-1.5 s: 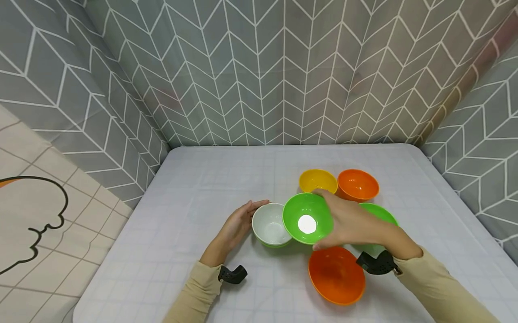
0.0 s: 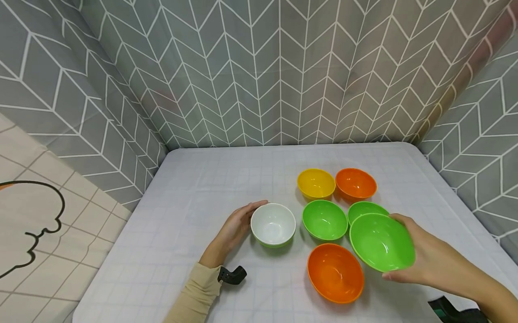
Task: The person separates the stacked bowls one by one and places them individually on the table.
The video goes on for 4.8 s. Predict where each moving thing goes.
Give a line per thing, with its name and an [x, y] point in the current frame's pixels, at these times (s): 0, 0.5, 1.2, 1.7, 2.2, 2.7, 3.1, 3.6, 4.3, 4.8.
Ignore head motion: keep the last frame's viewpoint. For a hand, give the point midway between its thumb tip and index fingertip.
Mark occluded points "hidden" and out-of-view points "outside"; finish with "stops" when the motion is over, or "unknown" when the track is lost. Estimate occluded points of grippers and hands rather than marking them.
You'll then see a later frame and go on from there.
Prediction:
green bowl: [382, 242] [400, 261] [402, 273] [396, 273] [391, 274] stops
right hand: [387, 247] [404, 266] [404, 279] [399, 279] [407, 271] [385, 238] [347, 222] [305, 211] [276, 223] [272, 227]

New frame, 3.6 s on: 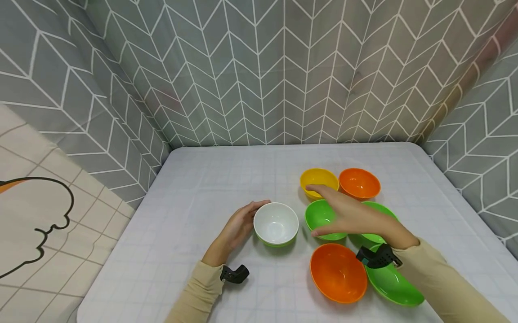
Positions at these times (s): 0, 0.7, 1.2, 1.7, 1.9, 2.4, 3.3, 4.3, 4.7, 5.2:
white bowl: [276, 223] [274, 221] [273, 222] [273, 222] [274, 222] [281, 211] [336, 188] [389, 185] [399, 186] [402, 191]
right hand: [308, 211] [278, 223] [275, 226] [275, 226] [276, 225] [284, 213] [339, 190] [392, 189] [403, 191] [406, 197]

